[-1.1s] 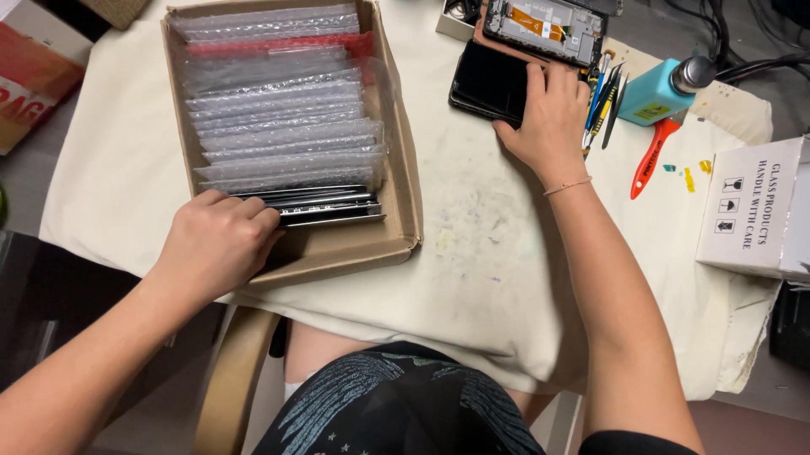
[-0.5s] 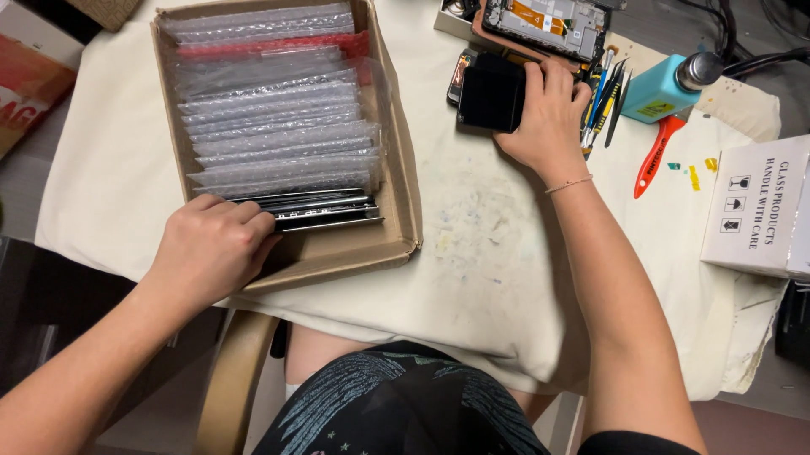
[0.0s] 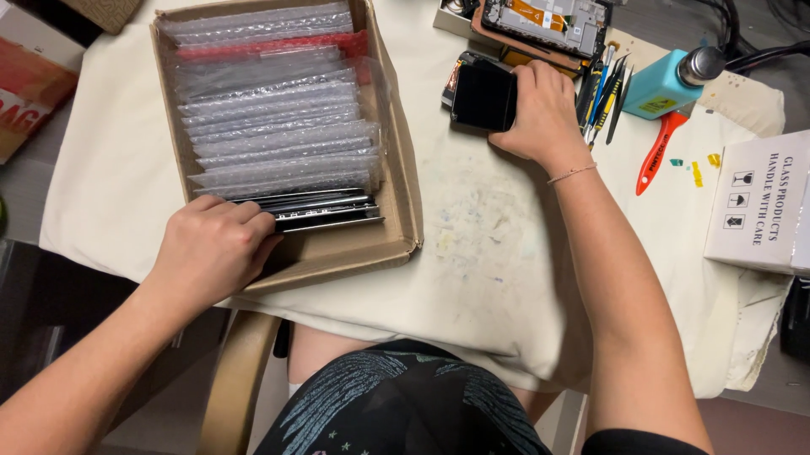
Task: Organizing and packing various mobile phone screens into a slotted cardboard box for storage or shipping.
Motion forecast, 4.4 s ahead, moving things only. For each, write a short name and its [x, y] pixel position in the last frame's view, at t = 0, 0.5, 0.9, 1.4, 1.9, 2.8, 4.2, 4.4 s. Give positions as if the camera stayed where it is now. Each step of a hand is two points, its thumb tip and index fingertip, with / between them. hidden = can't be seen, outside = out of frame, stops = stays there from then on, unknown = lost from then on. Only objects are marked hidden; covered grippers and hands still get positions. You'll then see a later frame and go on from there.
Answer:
stack of black phone screens: [504, 97] [507, 101] [505, 106] [503, 160] [501, 158] [507, 190] stops
stack of phone screen frames with orange flex cable: [542, 21] [542, 21] [542, 21] [542, 21] [542, 21] [544, 13] [553, 85] [532, 100]
bunch of unwrapped black and white phone screens: [308, 211] [306, 211] [306, 210] [307, 209] [307, 210] [331, 221] [289, 183] [289, 183]
left hand: [277, 228]/[251, 241] [276, 227]/[250, 240] [277, 228]/[249, 239] [268, 239]/[256, 236] [276, 232]/[247, 245] [367, 216]/[350, 180] [505, 79]/[518, 38] [476, 106]/[493, 65]
right hand: [493, 135]/[515, 77] [492, 139]/[513, 76] [492, 145]/[508, 85] [496, 202]/[496, 126] [469, 196]/[496, 132] [519, 66]/[560, 5] [543, 107]/[645, 24] [533, 123]/[586, 65]

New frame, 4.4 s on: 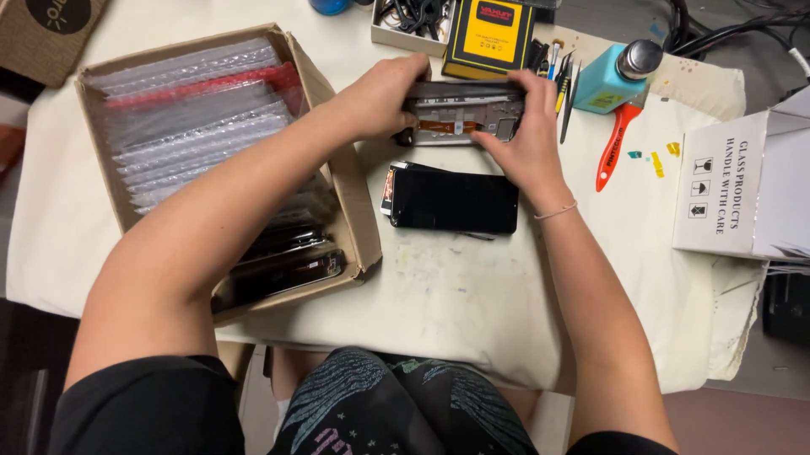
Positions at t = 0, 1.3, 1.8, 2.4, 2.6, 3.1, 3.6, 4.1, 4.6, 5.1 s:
stack of phone screen frames with orange flex cable: [462, 116] [441, 141] stops
thin stack of dark phone screens with gray backing: outside outside outside outside outside outside [554, 139] [641, 289] [644, 301] [650, 309]
left hand: [415, 124]/[426, 83] [498, 1]/outside outside unknown
right hand: [472, 136]/[513, 76] outside outside outside outside outside [581, 162]/[606, 126] [659, 308]/[708, 315] [654, 324]/[690, 320] [651, 333]/[703, 328]

